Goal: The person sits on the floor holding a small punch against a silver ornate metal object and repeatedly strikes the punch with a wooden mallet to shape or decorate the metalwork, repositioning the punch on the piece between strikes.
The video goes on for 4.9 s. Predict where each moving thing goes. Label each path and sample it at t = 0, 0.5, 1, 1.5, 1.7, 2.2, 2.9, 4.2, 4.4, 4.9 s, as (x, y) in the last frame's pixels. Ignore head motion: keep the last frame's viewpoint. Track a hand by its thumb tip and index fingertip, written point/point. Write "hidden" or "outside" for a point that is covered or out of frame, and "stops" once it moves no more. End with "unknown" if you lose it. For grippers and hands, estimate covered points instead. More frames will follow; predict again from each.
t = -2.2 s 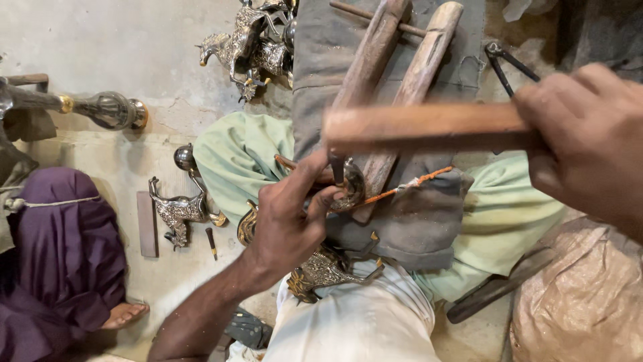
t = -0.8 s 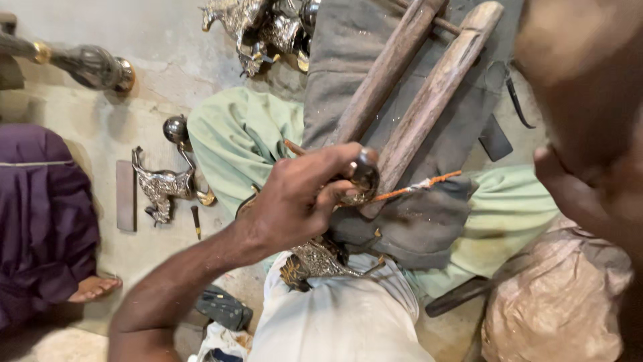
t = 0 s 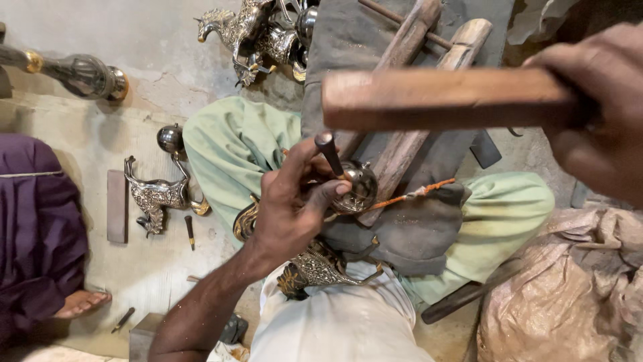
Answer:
wooden mallet stick: (477, 100) (482, 104) (490, 150) (603, 150) (581, 71) (513, 49) (481, 80) (487, 99) (466, 84) (466, 33)
small dark punch with yellow band: (333, 160) (343, 162) (398, 188) (391, 183) (374, 161) (332, 168) (344, 146) (352, 142) (345, 147) (330, 133)
left hand: (343, 185)/(331, 138) (342, 187)/(343, 140) (361, 188)/(410, 180) (369, 194)/(410, 178) (346, 177)/(382, 149) (344, 184)/(338, 144) (343, 177)/(341, 133) (351, 175)/(369, 131) (344, 176)/(347, 130) (340, 168)/(338, 121)
right hand: (555, 113)/(537, 62) (559, 125)/(534, 72) (511, 160)/(523, 134) (523, 163)/(547, 147) (545, 164)/(538, 131) (557, 132)/(525, 80) (551, 113)/(525, 49) (554, 122)/(536, 73) (545, 103)/(519, 51) (508, 79)/(500, 26)

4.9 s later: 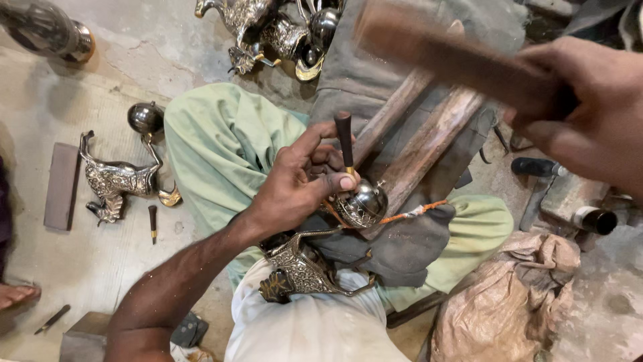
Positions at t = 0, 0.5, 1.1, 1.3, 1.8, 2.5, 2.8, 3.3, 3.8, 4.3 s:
wooden mallet stick: (487, 70) (506, 71) (596, 99) (541, 148) (517, 85) (492, 34) (505, 44) (517, 86) (630, 51) (520, 38)
small dark punch with yellow band: (346, 144) (358, 148) (397, 176) (395, 180) (370, 149) (356, 137) (360, 139) (391, 154) (397, 160) (374, 136)
left hand: (353, 181)/(353, 133) (354, 186)/(358, 135) (372, 195)/(414, 156) (369, 197)/(414, 162) (359, 185)/(375, 136) (357, 174)/(363, 128) (360, 177)/(366, 132) (370, 184)/(397, 131) (371, 187)/(406, 142) (366, 177)/(381, 135)
right hand: (517, 120)/(520, 71) (532, 135)/(527, 89) (531, 153)/(554, 119) (547, 148)/(561, 131) (526, 128)/(536, 86) (508, 99)/(506, 48) (517, 111)/(502, 66) (540, 128)/(544, 87) (560, 126)/(575, 101) (531, 122)/(517, 73)

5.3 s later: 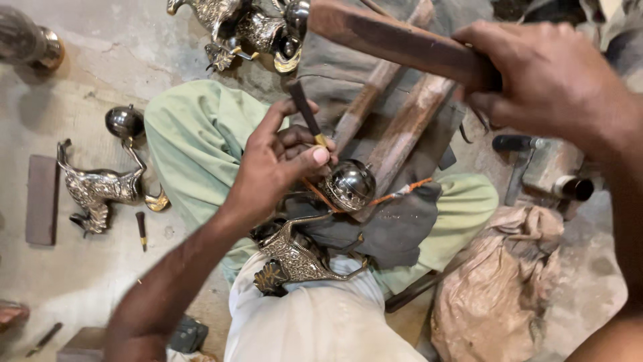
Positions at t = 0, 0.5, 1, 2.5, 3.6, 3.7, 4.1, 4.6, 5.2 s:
wooden mallet stick: (422, 50) (432, 176) (448, 207) (428, 175) (421, 180) (388, 177) (410, 175) (454, 145) (467, 71)
small dark punch with yellow band: (308, 118) hidden hidden hidden hidden hidden hidden (320, 179) (321, 173)
left hand: (324, 154)/(313, 113) (346, 197)/(359, 178) (315, 197)/(324, 179) (328, 185)/(325, 162) (332, 188)/(336, 175) (332, 187)/(336, 173) (310, 177)/(309, 161) (328, 184)/(330, 161) (334, 184)/(322, 143)
right hand: (465, 96)/(463, 41) (471, 191)/(492, 156) (475, 195)/(482, 170) (475, 193)/(481, 156) (457, 184)/(464, 144) (451, 186)/(456, 149) (459, 196)/(466, 148) (518, 150)/(529, 114) (510, 147)/(529, 127)

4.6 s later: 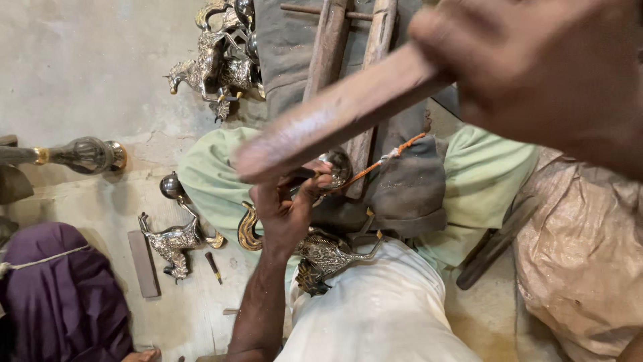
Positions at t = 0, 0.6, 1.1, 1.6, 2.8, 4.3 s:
wooden mallet stick: (382, 90) (363, 20) (327, 35) (355, 66) (385, 105) (402, 4)
small dark punch with yellow band: (301, 172) (300, 166) (300, 166) (302, 167) hidden (292, 157)
left hand: (315, 174)/(300, 153) (319, 172)/(287, 140) (318, 173)/(286, 143) (321, 173)/(295, 145) (317, 178)/(301, 157) (314, 168)/(283, 131)
right hand: (450, 66)/(428, 29) (446, 67)/(445, 40) (433, 72)/(416, 21) (450, 61)/(424, 31) (466, 70)/(421, 49) (434, 29)/(413, 2)

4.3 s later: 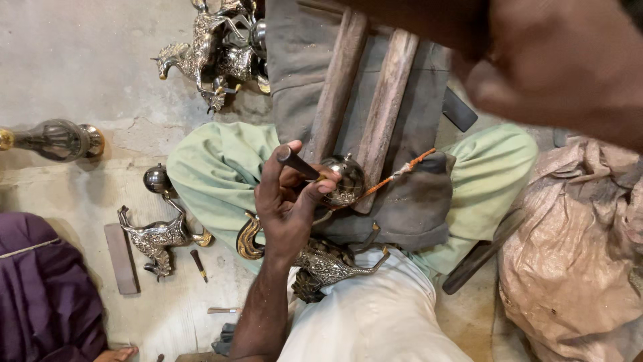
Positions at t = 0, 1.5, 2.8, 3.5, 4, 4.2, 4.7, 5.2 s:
wooden mallet stick: (442, 20) (396, 53) (401, 89) (351, 52) (382, 55) (392, 68) (393, 59) (392, 34)
small dark punch with yellow band: (302, 167) (304, 169) (290, 163) (290, 167) (300, 152) stops
left hand: (324, 180)/(294, 139) (326, 183)/(298, 142) (314, 184)/(290, 145) (318, 186)/(285, 151) (320, 177)/(300, 136) (321, 176)/(300, 137) (318, 175)/(299, 134) (318, 176)/(300, 132)
right hand: (471, 51)/(455, 21) (475, 69)/(441, 27) (458, 105)/(451, 58) (462, 62)/(417, 43) (443, 61)/(431, 35) (453, 64)/(434, 44) (461, 66)/(430, 49) (462, 67)/(439, 48)

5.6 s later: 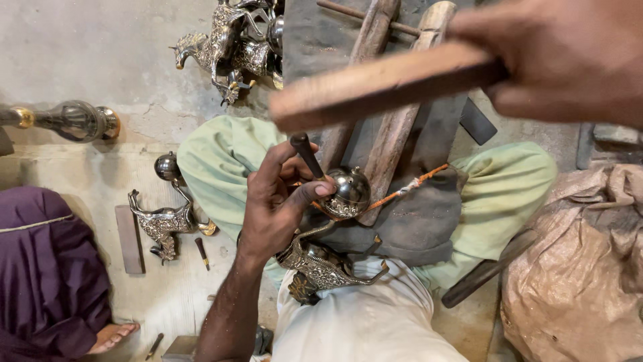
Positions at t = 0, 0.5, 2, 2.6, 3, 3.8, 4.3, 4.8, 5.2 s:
wooden mallet stick: (417, 78) (416, 57) (411, 23) (426, 45) (438, 14) (427, 64) (424, 43) outside (425, 25)
small dark punch with yellow band: (311, 161) (313, 167) (311, 148) (312, 146) (314, 146) (317, 151) (316, 142) (317, 140) (324, 133)
left hand: (326, 186)/(313, 142) (327, 190)/(313, 149) (329, 179)/(316, 137) (331, 179)/(318, 137) (330, 178)/(319, 138) (330, 181)/(324, 141) (326, 173)/(320, 130) (329, 175)/(326, 132) (332, 169)/(330, 121)
right hand: (479, 87)/(450, 58) (500, 97)/(470, 76) (454, 46)/outside (467, 62)/(433, 10) (473, 67)/(447, 30) (480, 65)/(451, 25) (474, 59)/(442, 4) (484, 39)/(450, 6) (475, 41)/outside

